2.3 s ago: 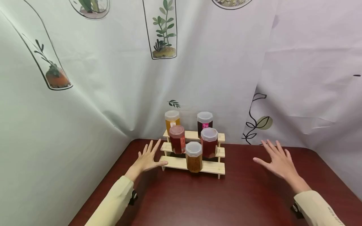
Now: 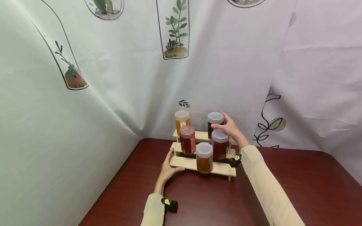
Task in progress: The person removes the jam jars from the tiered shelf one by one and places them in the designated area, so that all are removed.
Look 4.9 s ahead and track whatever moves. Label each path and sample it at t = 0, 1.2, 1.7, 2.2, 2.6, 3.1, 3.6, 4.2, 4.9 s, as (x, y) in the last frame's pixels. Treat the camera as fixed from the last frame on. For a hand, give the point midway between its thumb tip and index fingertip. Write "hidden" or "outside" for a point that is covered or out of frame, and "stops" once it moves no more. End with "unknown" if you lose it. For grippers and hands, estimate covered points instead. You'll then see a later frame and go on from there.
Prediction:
dark purple jam jar with magenta label: (215, 122) (218, 121) (234, 116) (256, 120) (266, 128) (270, 139) (270, 146) (261, 147) (260, 145)
right hand: (216, 118) (219, 116) (236, 107) (259, 109) (271, 118) (277, 131) (274, 139) (266, 141) (267, 137)

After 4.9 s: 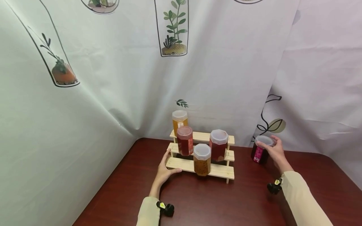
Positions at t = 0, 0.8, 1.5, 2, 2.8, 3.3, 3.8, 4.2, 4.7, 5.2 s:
yellow jam jar with white label: (180, 121) (180, 121) (180, 121) (180, 121) (179, 121) (179, 121) (179, 121) (179, 122) (184, 113) (207, 100)
right hand: (266, 139) (254, 114) (211, 95) (187, 100) (177, 111) (177, 114) (177, 115) (178, 115) (183, 104) (208, 90)

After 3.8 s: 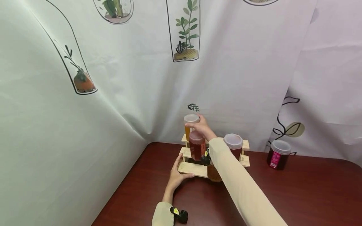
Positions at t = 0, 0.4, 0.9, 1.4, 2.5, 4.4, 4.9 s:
yellow jam jar with white label: (191, 126) (191, 126) (196, 117) (219, 104) (309, 122) (306, 157) (305, 157)
right hand: (189, 120) (190, 119) (195, 108) (220, 93) (314, 109) (310, 149) (310, 133)

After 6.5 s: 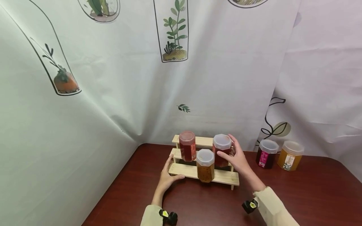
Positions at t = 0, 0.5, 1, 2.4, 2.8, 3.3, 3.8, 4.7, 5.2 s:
red jam jar with white lid: (222, 151) (222, 150) (222, 151) (247, 150) (265, 154) (272, 162) (271, 168) stops
right hand: (223, 144) (221, 144) (221, 144) (248, 144) (266, 147) (275, 155) (272, 164) (277, 154) (251, 133)

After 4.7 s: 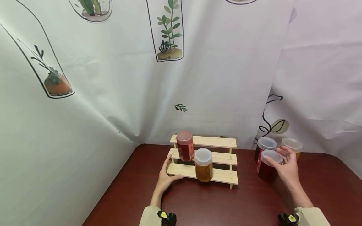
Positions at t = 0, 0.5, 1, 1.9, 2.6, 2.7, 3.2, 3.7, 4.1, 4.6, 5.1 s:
red jam jar with pinkish top: (186, 146) (186, 146) (186, 146) (186, 146) (186, 146) (186, 146) (186, 146) (189, 145) (190, 142) (206, 124) (263, 120)
right hand: (275, 151) (248, 132) (205, 132) (185, 134) (181, 136) (181, 136) (181, 138) (184, 137) (186, 133) (205, 115) (262, 107)

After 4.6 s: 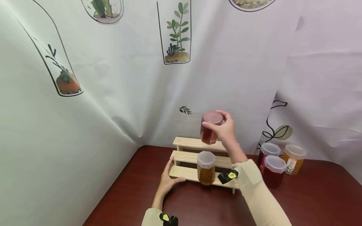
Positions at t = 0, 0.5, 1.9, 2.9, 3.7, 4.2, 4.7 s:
red jam jar with pinkish top: (211, 127) (268, 125) (309, 173) (301, 174) stops
right hand: (210, 118) (268, 113) (312, 163) (303, 164) (304, 164) (311, 159) (274, 148)

